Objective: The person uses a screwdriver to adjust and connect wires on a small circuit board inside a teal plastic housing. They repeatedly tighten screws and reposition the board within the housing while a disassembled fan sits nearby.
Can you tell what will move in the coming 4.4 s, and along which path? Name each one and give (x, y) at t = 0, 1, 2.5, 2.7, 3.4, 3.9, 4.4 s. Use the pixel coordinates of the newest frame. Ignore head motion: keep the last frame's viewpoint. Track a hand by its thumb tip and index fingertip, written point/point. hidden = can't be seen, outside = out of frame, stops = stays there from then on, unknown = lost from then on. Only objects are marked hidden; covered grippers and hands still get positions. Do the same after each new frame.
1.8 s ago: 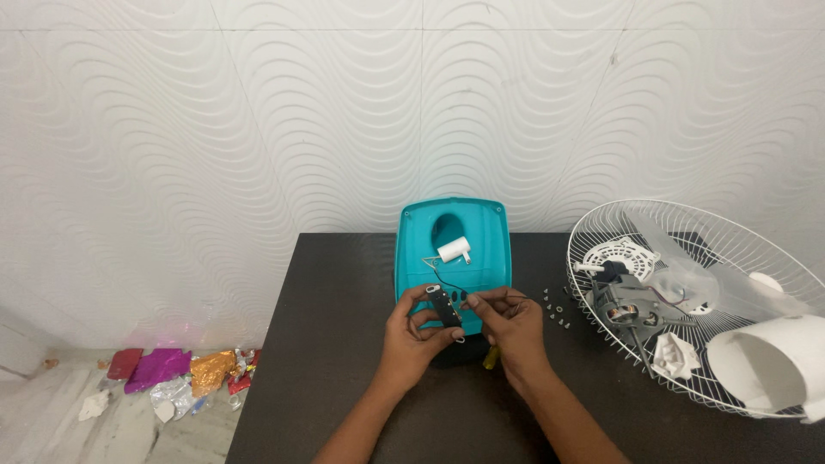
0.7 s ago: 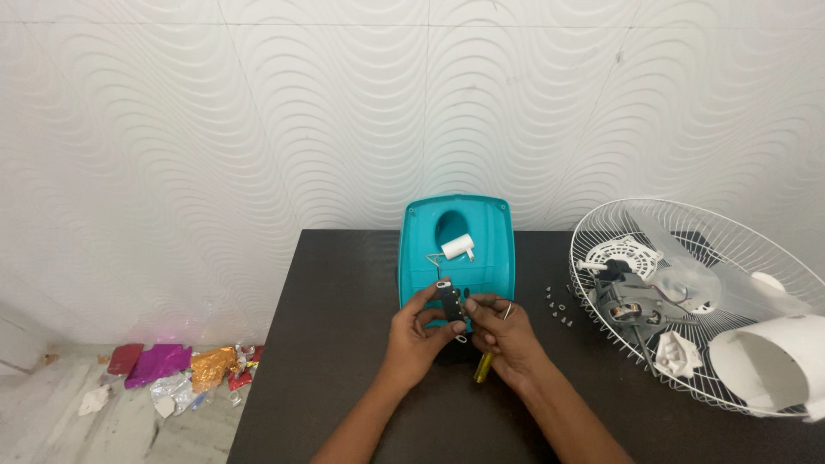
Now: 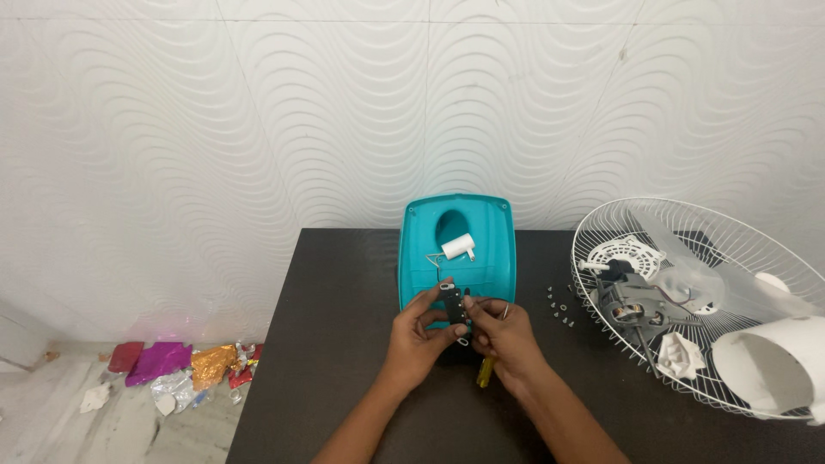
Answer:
small black switch board: (454, 308) (451, 307) (469, 296) (462, 309) (448, 305) stops
yellow-handled screwdriver: (486, 370) (490, 373) hidden hidden (533, 311) hidden hidden
left hand: (467, 328)/(453, 280) (464, 326)/(451, 286) (450, 322)/(389, 267) (425, 312)/(394, 269) (413, 299)/(413, 285) (414, 300)/(415, 290) (419, 306)/(395, 270)
right hand: (468, 298)/(461, 309) (469, 300)/(468, 314) (472, 309)/(467, 283) (466, 321)/(463, 297) (455, 316)/(450, 294) stops

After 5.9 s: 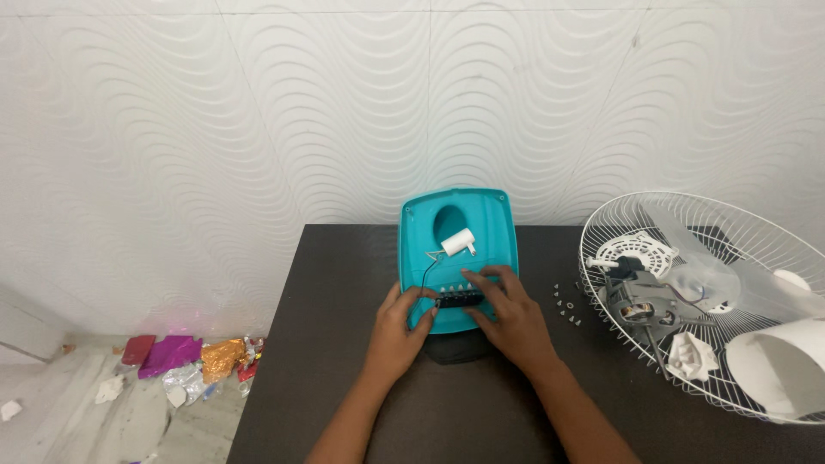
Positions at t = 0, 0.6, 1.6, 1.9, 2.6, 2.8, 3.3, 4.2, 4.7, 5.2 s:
right hand: (468, 313)/(467, 275) (474, 307)/(477, 288) (458, 312)/(452, 292) (458, 309)/(455, 287) (457, 306)/(456, 287) (459, 306)/(458, 288) (459, 307)/(457, 290) (458, 305)/(454, 287) stops

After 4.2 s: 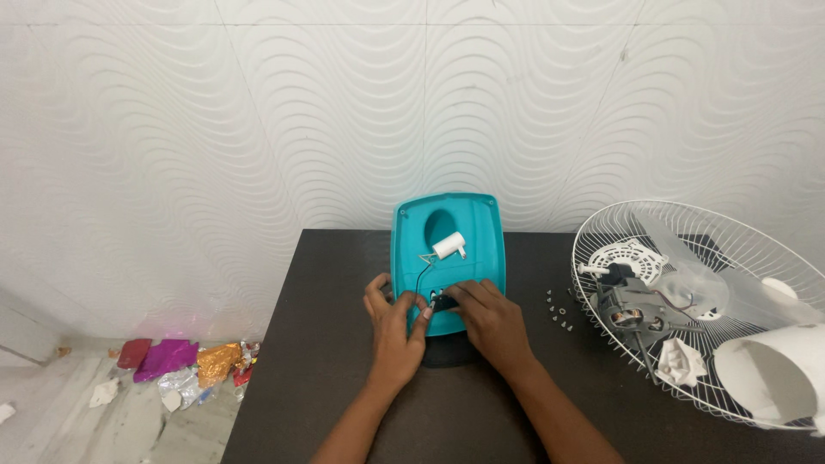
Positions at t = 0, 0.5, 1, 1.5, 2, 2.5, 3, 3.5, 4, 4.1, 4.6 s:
left hand: (429, 309)/(425, 310) (428, 304)/(422, 295) (437, 320)/(427, 290) (436, 321)/(426, 291) (431, 319)/(423, 292) (429, 314)/(417, 294) (436, 320)/(419, 301) (430, 318)/(417, 308) (429, 316)/(416, 301) (430, 316)/(414, 304) (426, 318)/(415, 309)
right hand: (453, 307)/(449, 290) (454, 309)/(449, 287) (454, 307)/(447, 289) (452, 307)/(445, 286) (448, 313)/(442, 295) (458, 320)/(454, 276) (473, 316)/(476, 293) (473, 314)/(480, 300) stops

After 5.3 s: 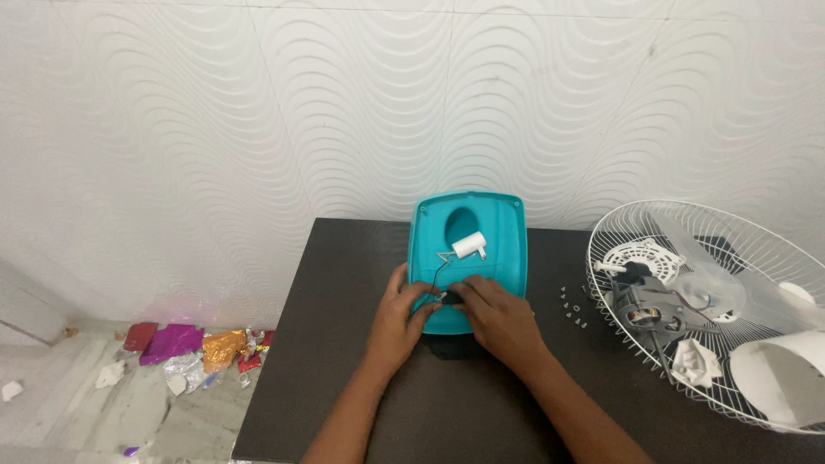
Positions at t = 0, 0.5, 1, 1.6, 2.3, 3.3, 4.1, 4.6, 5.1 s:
teal plastic fan base housing: (467, 262) (464, 260) (463, 259) (477, 248) (479, 264) (474, 277) (472, 277) (470, 273) (462, 269)
small black switch board: (454, 298) (452, 297) (454, 295) (466, 281) (454, 293) (451, 307) (457, 312) (455, 310) (451, 306)
left hand: (438, 305)/(437, 292) (437, 303)/(434, 293) (441, 303)/(435, 289) (435, 256)/(439, 214) (422, 247)/(420, 221) (439, 298)/(427, 280) (446, 301)/(425, 275) (441, 297)/(421, 274) (438, 297)/(420, 277)
right hand: (456, 308)/(454, 286) (456, 303)/(455, 285) (458, 302)/(457, 284) (456, 293)/(455, 262) (441, 309)/(444, 277) (486, 326)/(488, 303) (456, 330)/(475, 321) (458, 325)/(479, 325) (461, 322)/(476, 321)

